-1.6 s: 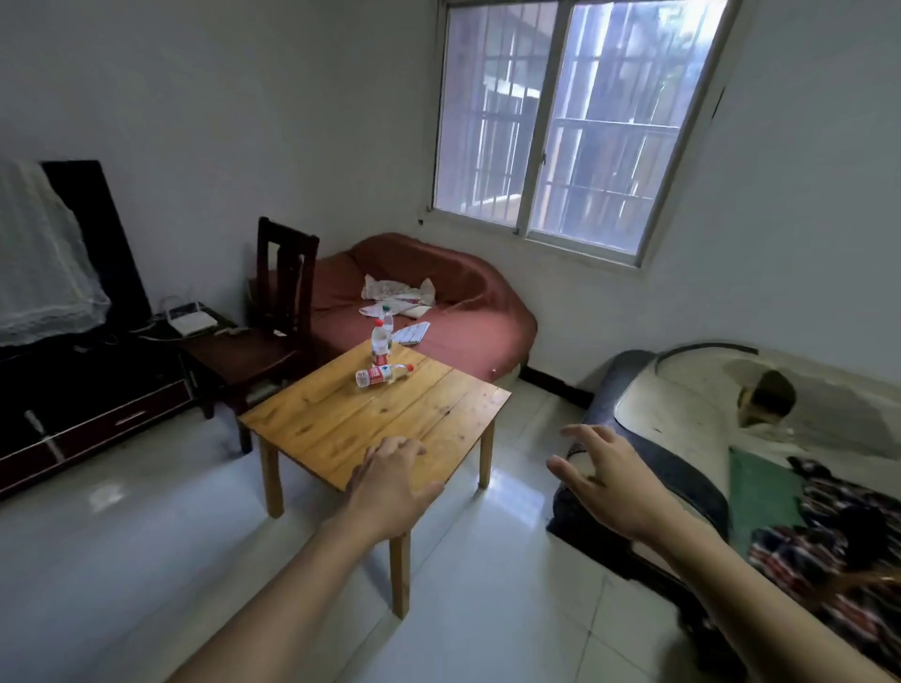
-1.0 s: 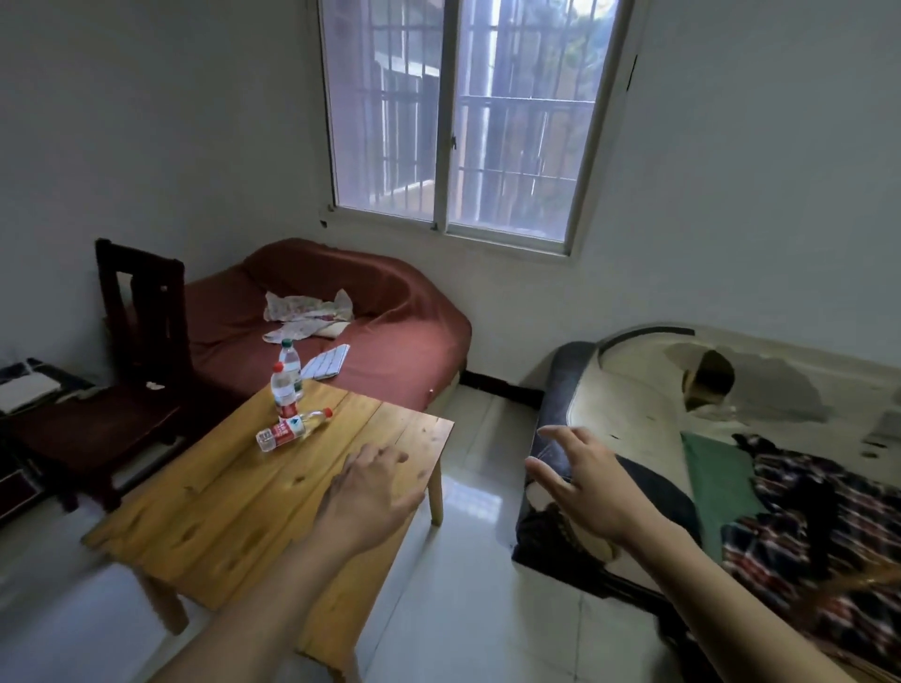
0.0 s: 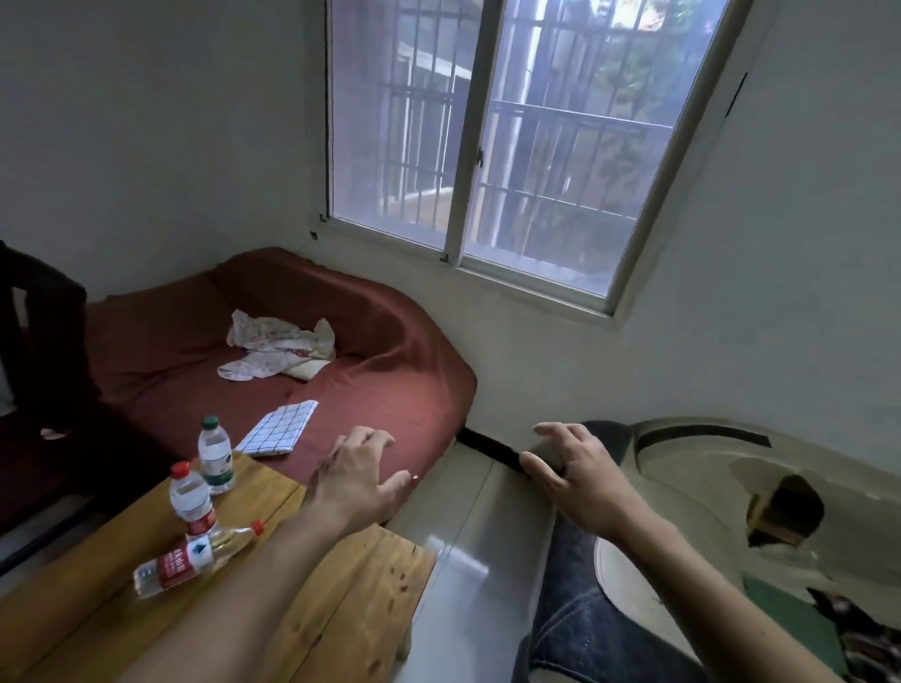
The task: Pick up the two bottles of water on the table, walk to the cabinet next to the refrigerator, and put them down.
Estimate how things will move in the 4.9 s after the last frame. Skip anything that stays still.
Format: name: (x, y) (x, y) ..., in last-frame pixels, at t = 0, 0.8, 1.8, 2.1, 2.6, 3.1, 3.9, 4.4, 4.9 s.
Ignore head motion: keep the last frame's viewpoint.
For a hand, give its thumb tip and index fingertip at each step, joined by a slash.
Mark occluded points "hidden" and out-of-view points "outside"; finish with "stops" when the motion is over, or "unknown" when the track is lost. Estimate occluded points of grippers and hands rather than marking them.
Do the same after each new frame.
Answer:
red-capped water bottle: (194, 559) (194, 559) (194, 559) (194, 559) (199, 567) (169, 546) (164, 543) (155, 546) (154, 547)
left hand: (409, 470)/(392, 440) (311, 446)/(283, 441) (251, 507)/(231, 503) (243, 533)/(227, 517) (222, 578)/(224, 539) (193, 545)/(160, 532) (183, 552)/(126, 556) (182, 541)/(141, 537) (183, 544)/(140, 538)
right hand: (522, 456)/(533, 430) (362, 392)/(359, 382) (283, 447)/(284, 441) (281, 468)/(283, 467) (284, 488)/(287, 485) (268, 479)/(270, 478) (243, 493)/(245, 490) (233, 491)/(233, 485) (187, 510)/(190, 470)

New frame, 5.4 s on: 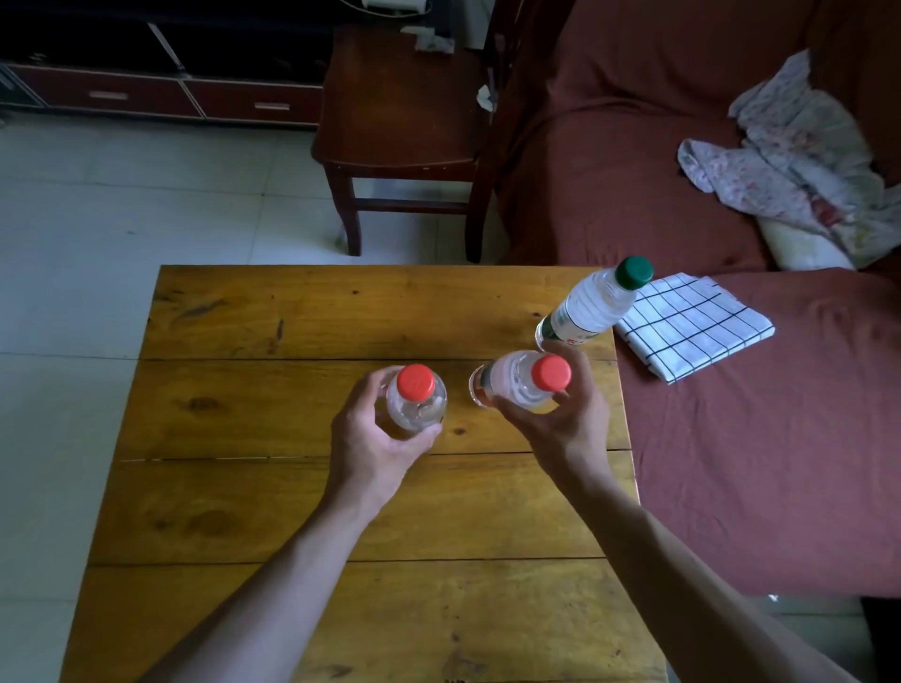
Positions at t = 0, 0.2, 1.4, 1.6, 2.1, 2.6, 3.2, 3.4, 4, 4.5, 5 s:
red-capped water bottle: (415, 399) (413, 406) (513, 354) hidden hidden hidden hidden hidden hidden hidden hidden
red-capped water bottle: (518, 380) (534, 410) (801, 358) hidden hidden hidden hidden hidden hidden hidden hidden
left hand: (441, 430)/(407, 376) (439, 437)/(405, 381) (613, 438)/(493, 271) unknown
right hand: (493, 398)/(537, 350) (514, 432)/(553, 382) (798, 411)/outside unknown

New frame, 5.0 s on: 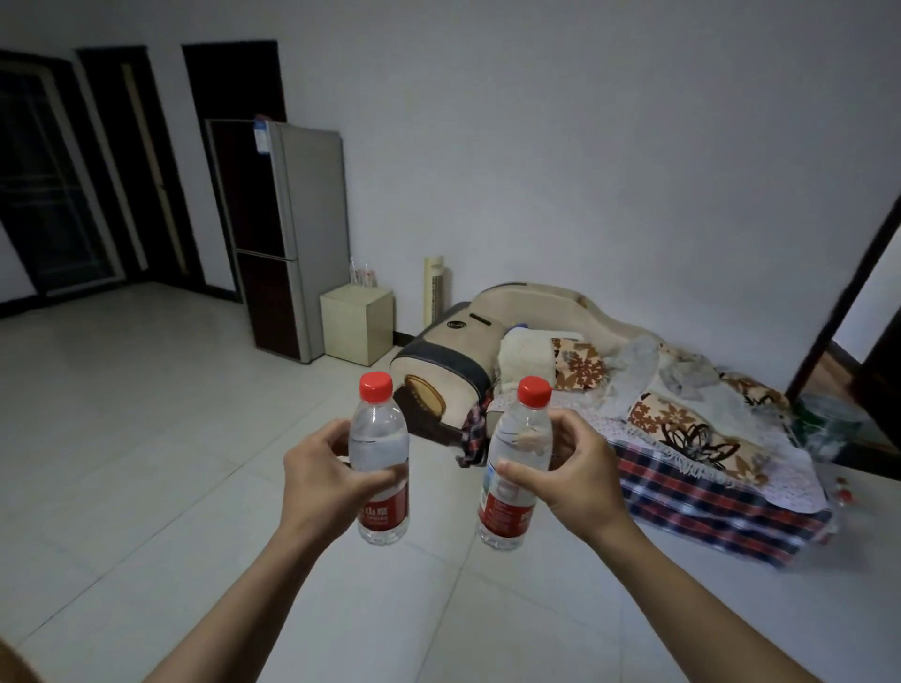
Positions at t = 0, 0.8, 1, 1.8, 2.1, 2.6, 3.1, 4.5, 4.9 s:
red-capped water bottle: (380, 462) (320, 352) (330, 318) (334, 261) (326, 259) (331, 235) (324, 231) (340, 214) (348, 210)
red-capped water bottle: (517, 465) (400, 348) (400, 319) (380, 257) (370, 255) (372, 233) (359, 227) (368, 212) (372, 207)
left hand: (406, 473)/(383, 430) (337, 358)/(321, 333) (345, 324)/(332, 304) (345, 263)/(333, 250) (336, 264)/(325, 249) (340, 239)/(330, 228) (331, 233)/(324, 226) (344, 217)/(340, 210) (351, 213)/(348, 207)
right hand: (498, 468)/(524, 425) (390, 348)/(407, 326) (392, 322)/(404, 301) (375, 258)/(385, 241) (366, 257)/(373, 243) (367, 234)/(376, 226) (356, 228)/(362, 219) (365, 212)/(371, 207) (370, 207)/(376, 202)

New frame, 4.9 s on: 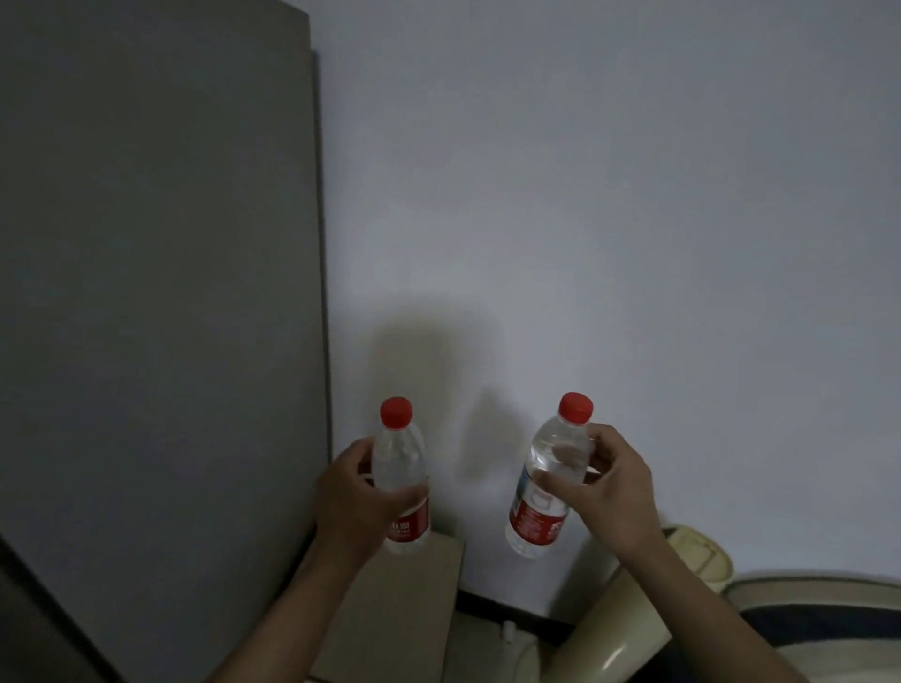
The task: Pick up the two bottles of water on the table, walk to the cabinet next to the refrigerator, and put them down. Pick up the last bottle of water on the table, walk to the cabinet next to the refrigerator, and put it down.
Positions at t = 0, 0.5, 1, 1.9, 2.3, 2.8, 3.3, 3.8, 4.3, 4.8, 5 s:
red-capped water bottle: (401, 477) (416, 450) (389, 481) (382, 539) (381, 541) (382, 540) (384, 538) (384, 538) (384, 538) (384, 538) hidden
red-capped water bottle: (550, 476) (506, 430) (477, 454) (446, 501) (441, 506) (432, 520) stops
left hand: (423, 494)/(398, 456) (436, 458)/(417, 432) (413, 487)/(380, 465) (401, 548)/(376, 528) (397, 551)/(375, 531) (397, 553)/(375, 529) (398, 517)/(373, 496) (396, 398)/(374, 382) (415, 355)/(391, 336) (485, 367)/(476, 345) (547, 392)/(543, 367)
right hand: (537, 479)/(562, 439) (496, 435)/(510, 406) (470, 461)/(476, 432) (442, 515)/(445, 482) (437, 520)/(440, 487) (430, 533)/(433, 504) (424, 502)/(429, 483) (431, 369)/(429, 360) (460, 327)/(457, 321) (539, 370)/(558, 351) (616, 411)/(647, 392)

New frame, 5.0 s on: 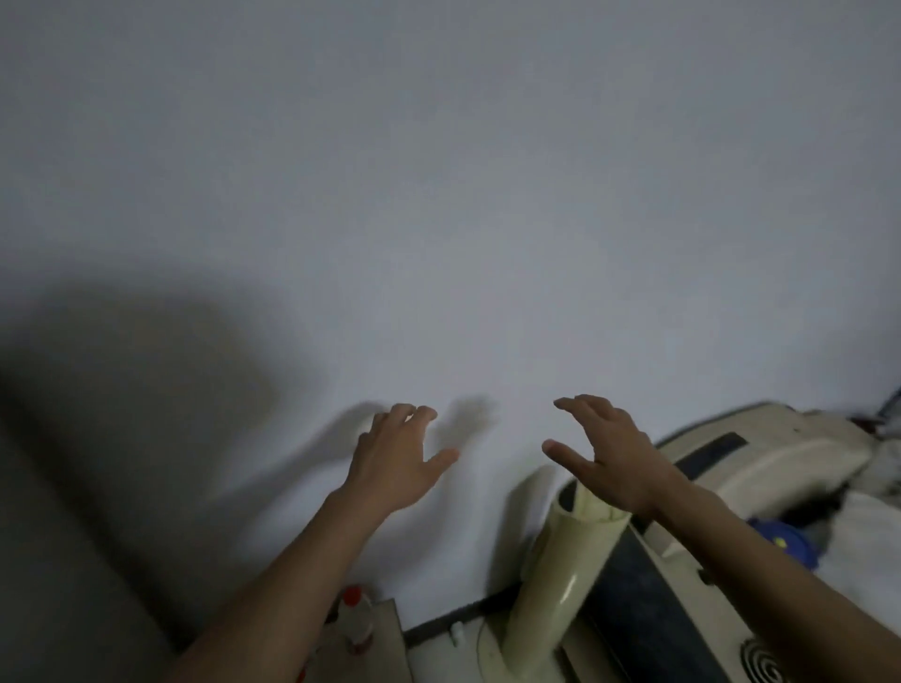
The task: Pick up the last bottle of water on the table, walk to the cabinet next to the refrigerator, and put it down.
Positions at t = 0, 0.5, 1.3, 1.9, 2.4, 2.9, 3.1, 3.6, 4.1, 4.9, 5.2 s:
left hand: (457, 444)/(435, 409) (765, 533)/(728, 476) outside unknown
right hand: (545, 442)/(557, 399) outside unknown

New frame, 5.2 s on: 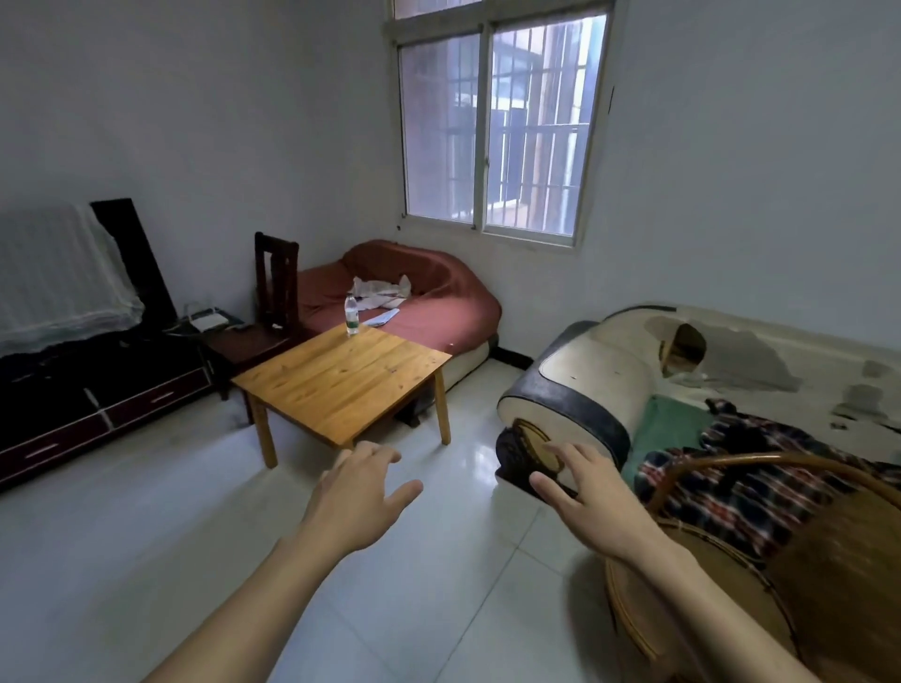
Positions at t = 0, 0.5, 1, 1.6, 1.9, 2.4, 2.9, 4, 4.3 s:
left hand: (420, 476)/(401, 450) (441, 375)/(428, 365) (436, 313)/(428, 310) (440, 275)/(430, 274) (429, 272)/(421, 272) (408, 264)/(400, 266) (394, 262)/(385, 265) (398, 259)/(388, 263) (406, 253)/(396, 256)
right hand: (533, 473)/(541, 448) (513, 361)/(523, 354) (489, 298)/(499, 299) (482, 264)/(486, 262) (468, 260)/(471, 259) (440, 248)/(442, 246) (422, 250)/(421, 250) (418, 242)/(410, 247) (418, 237)/(411, 243)

